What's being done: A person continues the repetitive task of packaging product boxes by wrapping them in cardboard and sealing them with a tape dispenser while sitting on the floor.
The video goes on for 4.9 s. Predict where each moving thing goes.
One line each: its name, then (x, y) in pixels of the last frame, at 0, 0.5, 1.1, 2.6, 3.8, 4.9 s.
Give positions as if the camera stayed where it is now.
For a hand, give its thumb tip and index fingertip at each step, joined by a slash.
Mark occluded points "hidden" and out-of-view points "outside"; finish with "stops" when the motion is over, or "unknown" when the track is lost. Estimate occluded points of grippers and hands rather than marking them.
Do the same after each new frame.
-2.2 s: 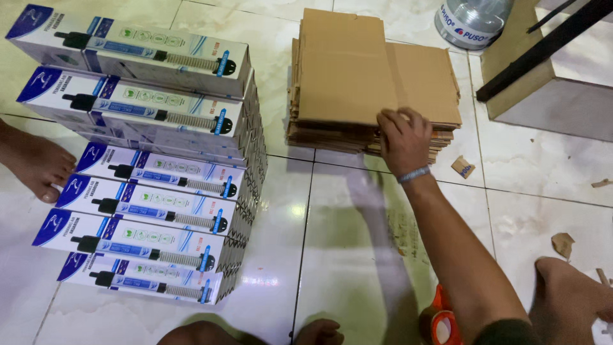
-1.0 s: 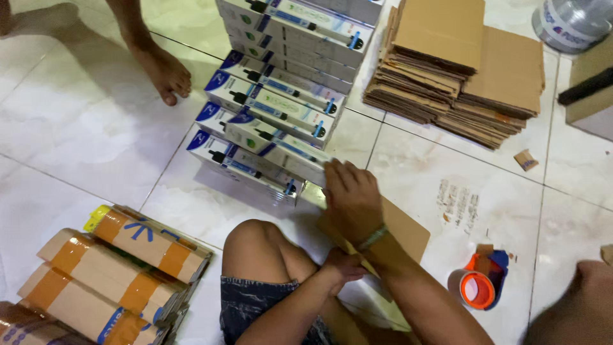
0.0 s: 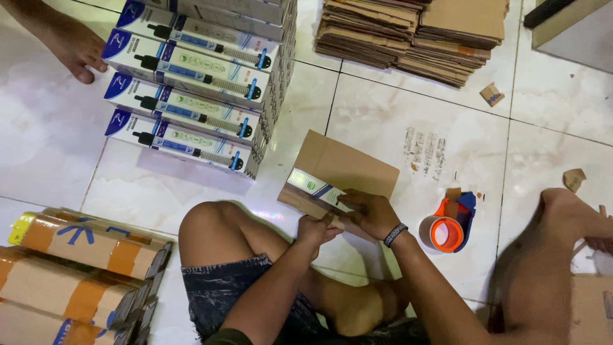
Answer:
cardboard sheet with purple print: (343, 180) (339, 182) (344, 172) (356, 177) (344, 203) (362, 203)
orange and blue tape dispenser: (448, 224) (448, 224) (448, 224) (448, 224) (418, 201) (404, 226)
left hand: (333, 216)/(330, 222) (332, 217)/(330, 223) (347, 218)/(342, 215) (349, 199)/(351, 173) (358, 213)/(356, 199) (380, 227)/(368, 197)
right hand: (350, 220)/(341, 205) (342, 220)/(339, 202) (340, 218)/(343, 203) (369, 204)/(373, 175) (405, 221)/(415, 202) (396, 249)/(403, 225)

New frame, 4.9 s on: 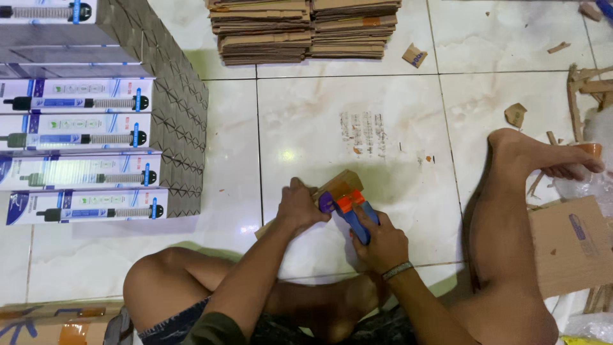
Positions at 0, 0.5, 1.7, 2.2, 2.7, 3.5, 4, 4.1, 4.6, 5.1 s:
cardboard sheet with purple print: (311, 204) (294, 179) (319, 181) (311, 210) (304, 213) (311, 213) (305, 211) (305, 196) (301, 193) (307, 210)
orange and blue tape dispenser: (356, 217) (347, 191) (427, 243) (417, 246) (407, 221) (376, 223) (357, 214) (354, 200) (358, 198) (353, 193)
left hand: (333, 225)/(317, 196) (321, 195)/(301, 165) (324, 204)/(327, 167) (326, 233)/(324, 196) (347, 215)/(338, 193) (339, 228)/(320, 198) (335, 216)/(332, 179) (335, 213)/(337, 179) (334, 207)/(321, 183) (344, 218)/(328, 187)
right hand: (355, 241)/(357, 214) (347, 216)/(346, 195) (422, 249)/(436, 216) (409, 248)/(424, 212) (412, 222)/(427, 204) (371, 231)/(385, 199) (353, 236)/(356, 204) (349, 229)/(354, 200) (352, 224)/(353, 193) (351, 215)/(351, 191)

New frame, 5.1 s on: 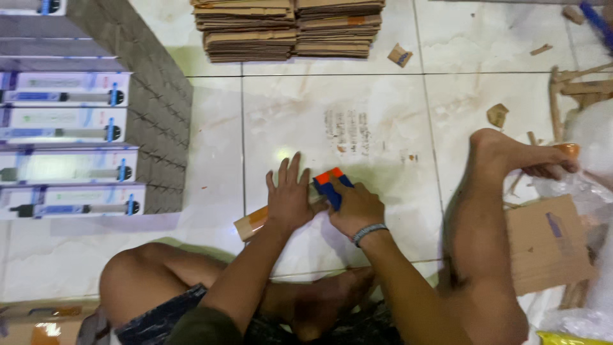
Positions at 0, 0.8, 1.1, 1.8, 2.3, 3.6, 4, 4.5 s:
cardboard sheet with purple print: (289, 207) (289, 190) (289, 186) (282, 226) outside hidden hidden hidden
orange and blue tape dispenser: (333, 190) (354, 216) (335, 201) (403, 208) stops
cardboard sheet with blue letters and yellow tape: hidden hidden hidden outside outside outside outside (262, 176)
left hand: (326, 215)/(310, 184) (315, 202)/(317, 169) (317, 199)/(318, 169) (282, 186)/(277, 177) outside (285, 231)/(286, 218) (287, 226)/(286, 222) (263, 214)/(266, 207)
right hand: (332, 211)/(333, 187) (347, 240)/(351, 203) (337, 227)/(336, 202) (329, 276)/(335, 213) outside (299, 77)/(304, 49) (270, 4)/outside (290, 240)/(287, 229)

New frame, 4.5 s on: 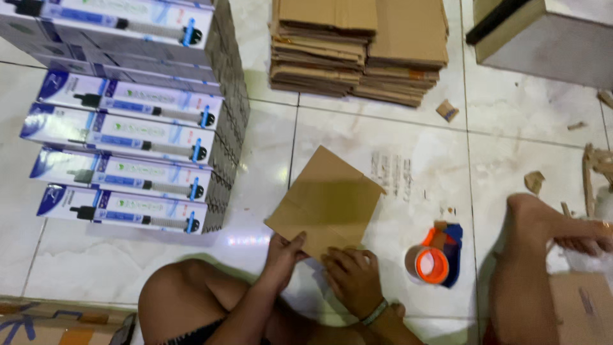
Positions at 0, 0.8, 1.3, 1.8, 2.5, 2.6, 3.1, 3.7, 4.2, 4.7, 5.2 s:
cardboard sheet with blue letters and yellow tape: (326, 206) (394, 262) (307, 249) (307, 247) (316, 232) (316, 229) (311, 232) (313, 225) (311, 223) (310, 218) (320, 221)
white and blue aquarium heater box: (122, 173) (122, 173) (122, 173) (131, 174) (303, 233) (307, 238) (302, 243) (299, 238) (298, 237) (294, 241) (300, 242)
left hand: (300, 237)/(302, 229) (252, 259)/(238, 230) (302, 272)/(303, 257) (296, 259)/(294, 258) (314, 261)/(310, 263) (313, 260)/(311, 261) (311, 257)/(310, 262) (311, 257)/(309, 265) (309, 254)/(306, 262) (307, 253)/(305, 260) (307, 246)/(309, 263)
right hand: (332, 269)/(330, 258) (439, 270)/(433, 246) (346, 280)/(323, 273) (184, 206)/(174, 189) (325, 260)/(324, 235) (331, 267)/(328, 242) (323, 265)/(315, 246) (321, 258)/(312, 243) (320, 257)/(311, 242) (317, 260)/(307, 254) (320, 261)/(308, 248)

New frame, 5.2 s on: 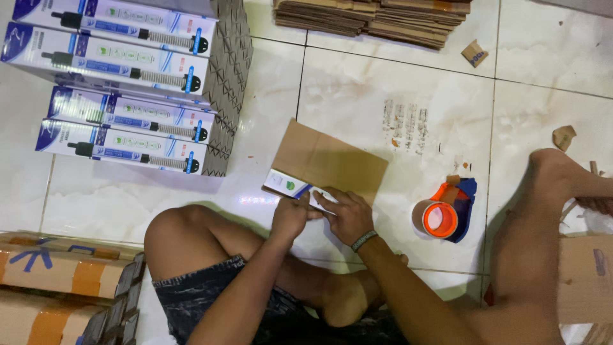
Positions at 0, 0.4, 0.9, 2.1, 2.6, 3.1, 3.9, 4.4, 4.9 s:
orange and blue tape dispenser: (444, 211) (444, 211) (444, 211) (444, 211) (438, 206) (385, 179) (381, 173) (381, 181) (380, 174)
cardboard sheet with blue letters and yellow tape: (328, 168) (339, 170) (337, 184) (353, 191) (336, 185) (336, 185) (336, 182) (331, 195) (330, 162)
white and blue aquarium heater box: (306, 193) (327, 180) (340, 195) hidden hidden hidden hidden hidden hidden
left hand: (313, 196)/(314, 213) (332, 196)/(324, 181) (333, 194)/(323, 191) (368, 190)/(368, 187) (346, 197)/(346, 167) (344, 187)/(343, 180) (367, 194)/(357, 166) (354, 199)/(342, 181) (353, 182)/(342, 152)
right hand: (326, 213)/(314, 199) (343, 208)/(340, 187) (338, 227)/(346, 197) (362, 223)/(352, 209) (440, 221)/(452, 221) (379, 191)/(383, 170) (378, 195)/(382, 171) (380, 200)/(381, 178) (376, 201)/(378, 179)

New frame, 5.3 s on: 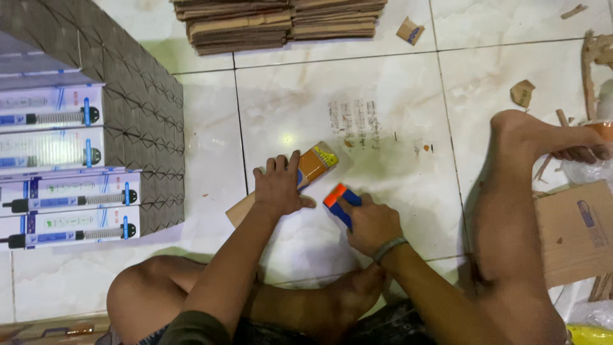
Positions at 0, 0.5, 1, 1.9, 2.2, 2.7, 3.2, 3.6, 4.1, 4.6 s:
orange and blue tape dispenser: (343, 205) (448, 228) (437, 232) (352, 207) (331, 167) (375, 227) (352, 184) (347, 190) (431, 208) (347, 335)
cardboard sheet with blue letters and yellow tape: (283, 185) (312, 168) (303, 182) (299, 205) (286, 181) (313, 214) (294, 184) (293, 178) (324, 223) (112, 320)
left hand: (317, 198)/(298, 155) (286, 180)/(258, 160) (319, 203)/(315, 171) (329, 205)/(321, 172) (320, 192)/(312, 162) (343, 224)/(331, 195) (325, 198)/(308, 165) (320, 193)/(320, 158) (344, 201)/(331, 160) outside
right hand: (352, 229)/(343, 206) (451, 232)/(459, 211) (435, 234)/(444, 212) (348, 230)/(351, 202) (330, 195)/(330, 162) (370, 249)/(371, 218) (350, 215)/(348, 183) (348, 220)/(349, 204) (393, 219)/(415, 183) outside/(160, 307)

